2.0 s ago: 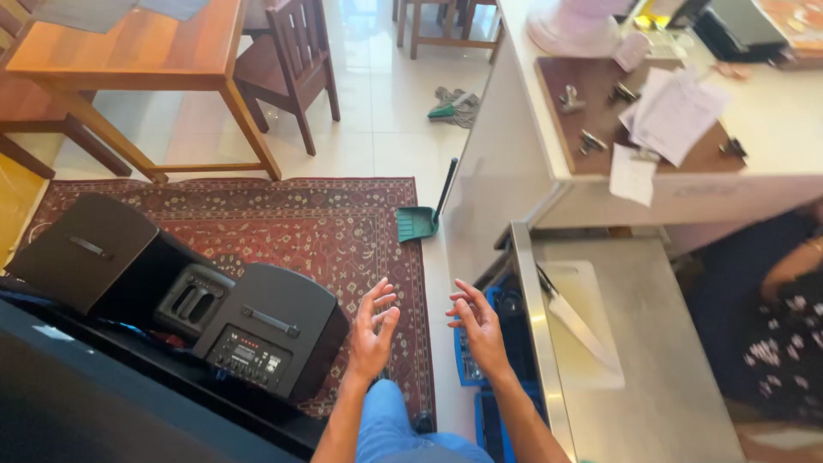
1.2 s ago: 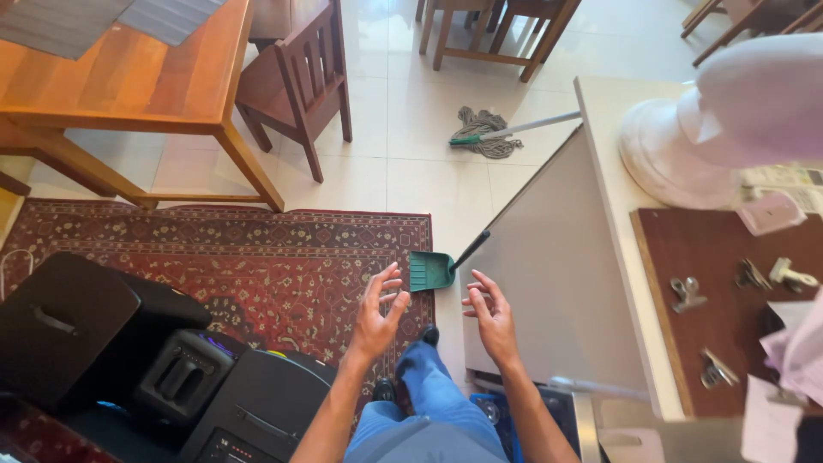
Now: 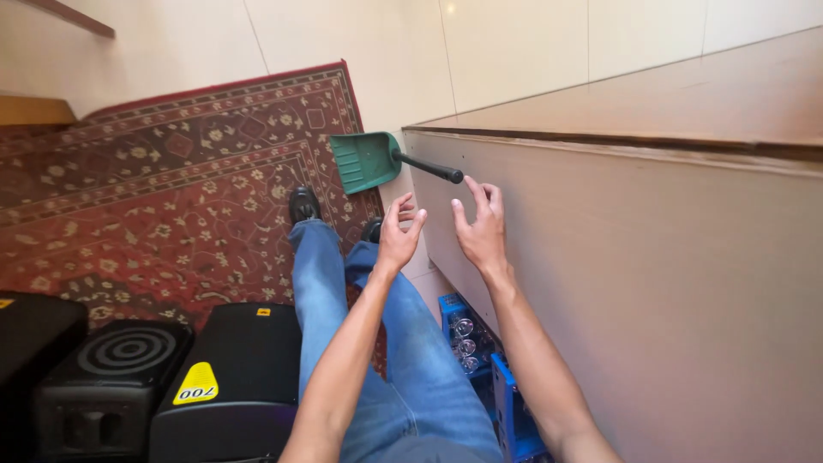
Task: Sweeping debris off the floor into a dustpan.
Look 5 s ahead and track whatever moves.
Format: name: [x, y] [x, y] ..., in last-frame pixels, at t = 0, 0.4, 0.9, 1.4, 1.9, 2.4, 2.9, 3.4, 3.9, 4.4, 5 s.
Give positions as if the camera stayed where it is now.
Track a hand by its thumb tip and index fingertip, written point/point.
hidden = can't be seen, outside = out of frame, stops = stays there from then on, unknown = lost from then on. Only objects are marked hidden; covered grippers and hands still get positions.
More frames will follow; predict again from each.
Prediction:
green dustpan with long black handle: [368, 161] [368, 161] [372, 161] [361, 143] [273, 178] [169, 325] [207, 395] outside outside outside outside
left hand: [425, 213]/[410, 193] [430, 190]/[421, 182] [438, 172]/[438, 178] [437, 179]/[419, 172] [334, 259]/[326, 226] outside/[178, 455] outside outside outside outside outside
right hand: [455, 203]/[467, 178] [440, 183]/[452, 158] [438, 176]/[441, 159] [431, 191]/[427, 187] [301, 360]/[310, 322] outside outside outside outside outside outside

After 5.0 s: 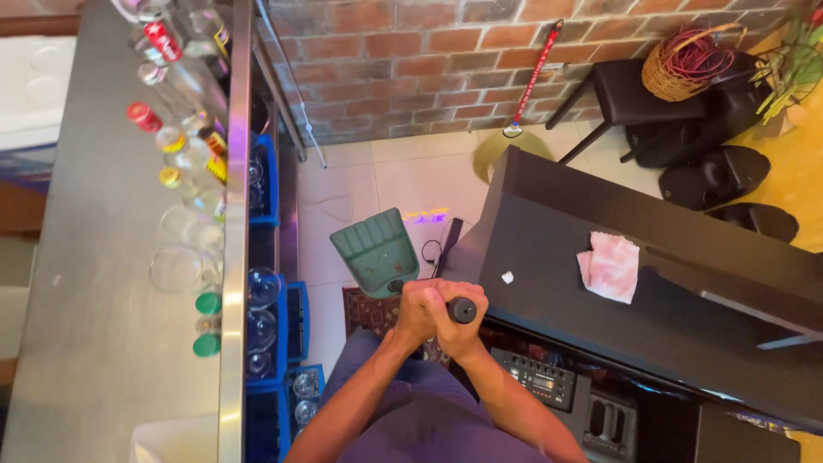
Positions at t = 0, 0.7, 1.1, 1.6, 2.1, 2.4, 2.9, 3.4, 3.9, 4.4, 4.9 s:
green dustpan with long black handle: [377, 253] [408, 170] [445, 139] [482, 155] [468, 166] [463, 168] [448, 170] [445, 175] [447, 163] stops
left hand: [456, 298]/[455, 296] [453, 134]/[461, 131] [507, 65]/[514, 63] [513, 48]/[516, 39] [485, 85]/[485, 82] [477, 97]/[473, 97] [455, 106]/[457, 106] [451, 112]/[454, 113] [458, 97]/[461, 89] [498, 45]/[500, 39] [550, 94]/[556, 94]
right hand: [429, 290]/[436, 306] [437, 97]/[436, 110] [491, 38]/[492, 46] [515, 4]/[518, 9] [482, 45]/[487, 50] [464, 79]/[468, 82] [452, 77]/[456, 80] [450, 81]/[453, 85] [455, 67]/[464, 65] [511, 47]/[519, 48] [543, 109]/[547, 116]

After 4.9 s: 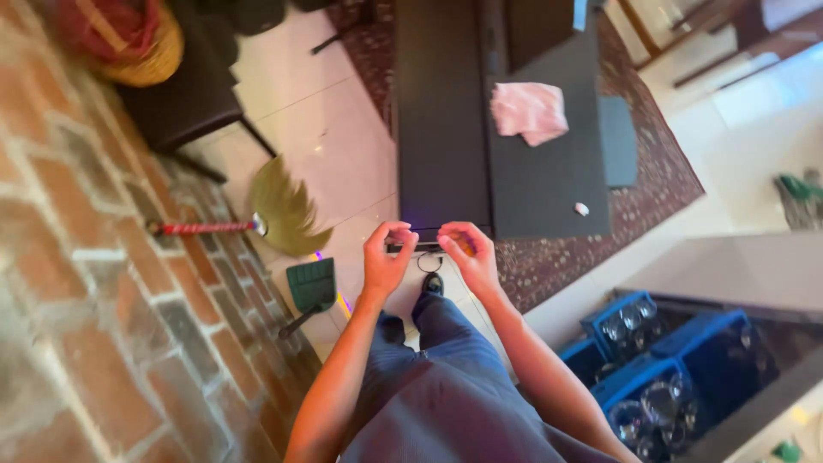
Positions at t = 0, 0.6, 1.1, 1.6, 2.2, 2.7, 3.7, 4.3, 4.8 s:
small white paper scrap: [581, 208] [581, 208] [581, 208] [579, 206] [561, 183] [421, 261] [302, 305] [303, 288] [309, 288]
left hand: [413, 235]/[407, 227] [578, 219]/[571, 212] [593, 209]/[591, 201] [592, 202]/[586, 198] [564, 182]/[564, 181] [421, 269]/[419, 267] [301, 314]/[302, 314] [302, 292]/[303, 291] [309, 295]/[309, 297]
right hand: [443, 239]/[444, 230] [617, 225]/[618, 216] [604, 215]/[606, 205] [587, 208]/[591, 205] [575, 185]/[569, 179] [432, 266]/[423, 261] [306, 306]/[301, 304] [307, 288]/[303, 287] [312, 284]/[308, 285]

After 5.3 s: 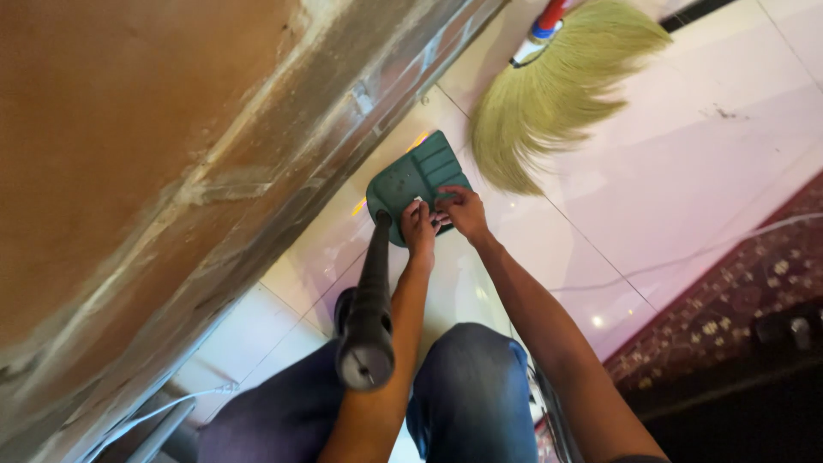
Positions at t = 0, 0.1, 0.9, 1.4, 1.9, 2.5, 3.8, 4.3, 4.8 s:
straw broom with red handle: [534, 46] [534, 46] [534, 46] [534, 46] [534, 46] [534, 46] [519, 48] [507, 95] [623, 131]

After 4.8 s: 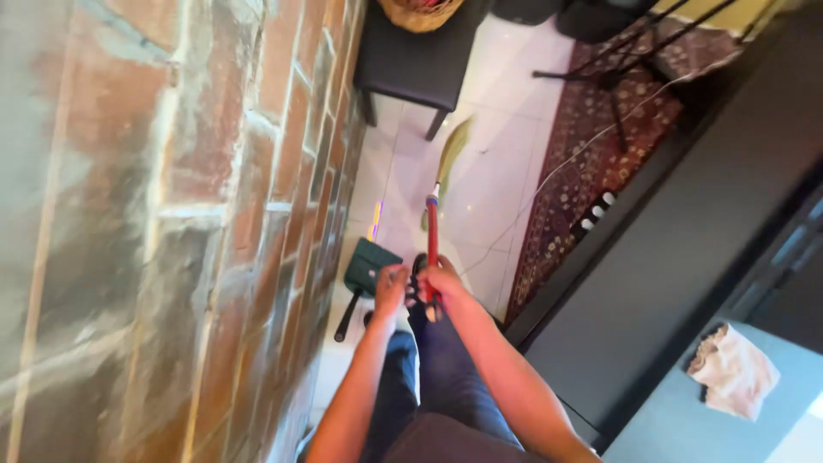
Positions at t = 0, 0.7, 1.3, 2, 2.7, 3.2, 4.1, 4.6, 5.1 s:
green dustpan with long black handle: [369, 269] [369, 269] [369, 269] [369, 269] [367, 278] [384, 261] [385, 195] [391, 233] [402, 249]
straw broom with red handle: [433, 197] [478, 175] [415, 211] [401, 232] [404, 243] [436, 230] [395, 127] [421, 177] [456, 192]
small white paper scrap: [372, 273] [372, 273] [372, 273] [372, 273] [372, 273] [384, 265] [386, 200] [390, 238] [400, 254]
left hand: [408, 274]/[407, 274] [436, 294]/[442, 285] [366, 335]/[375, 329] [315, 342]/[330, 347] [350, 331]/[351, 335] [364, 324]/[362, 327] [376, 244]/[374, 246] [376, 261]/[373, 262] [375, 281]/[371, 284]
right hand: [422, 283]/[430, 265] [456, 302]/[474, 279] [423, 316]/[432, 289] [407, 326]/[415, 303] [403, 339]/[414, 313] [435, 347]/[444, 316] [424, 178]/[421, 179] [449, 205]/[448, 211] [486, 219]/[487, 223]

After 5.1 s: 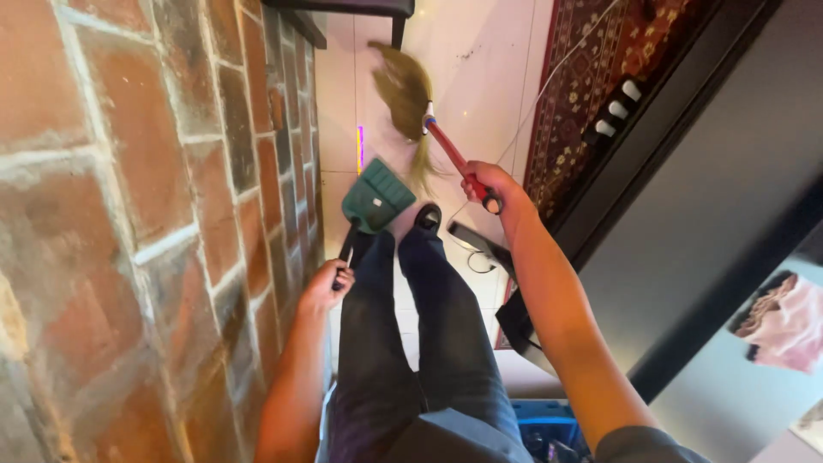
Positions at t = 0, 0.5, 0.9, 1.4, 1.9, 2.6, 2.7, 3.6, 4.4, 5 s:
green dustpan with long black handle: [377, 198] [384, 137] [396, 119] [398, 99] [422, 65] [428, 47] [420, 54] [430, 36] [407, 62] [427, 42]
straw broom with red handle: [428, 117] [464, 108] [477, 95] outside outside [459, 14] [444, 22] outside [434, 52] outside
small white paper scrap: [377, 202] [384, 142] [395, 127] [396, 104] [420, 69] [429, 52] [431, 53] [428, 40] [427, 44] [426, 47]
left hand: [344, 256]/[340, 261] [356, 216]/[354, 219] [369, 192]/[368, 194] [374, 156]/[370, 155] [405, 119]/[401, 119] [424, 94]/[423, 96] [423, 95]/[422, 97] [417, 89]/[415, 92] stops
right hand: [462, 162]/[465, 166] [498, 170]/[499, 167] [511, 182]/[510, 176] [573, 128]/[570, 113] [554, 46]/[560, 34] [471, 98]/[475, 92] [463, 107]/[466, 101] [561, 33]/[567, 3] [471, 142]/[473, 129] [560, 108]/[555, 96]

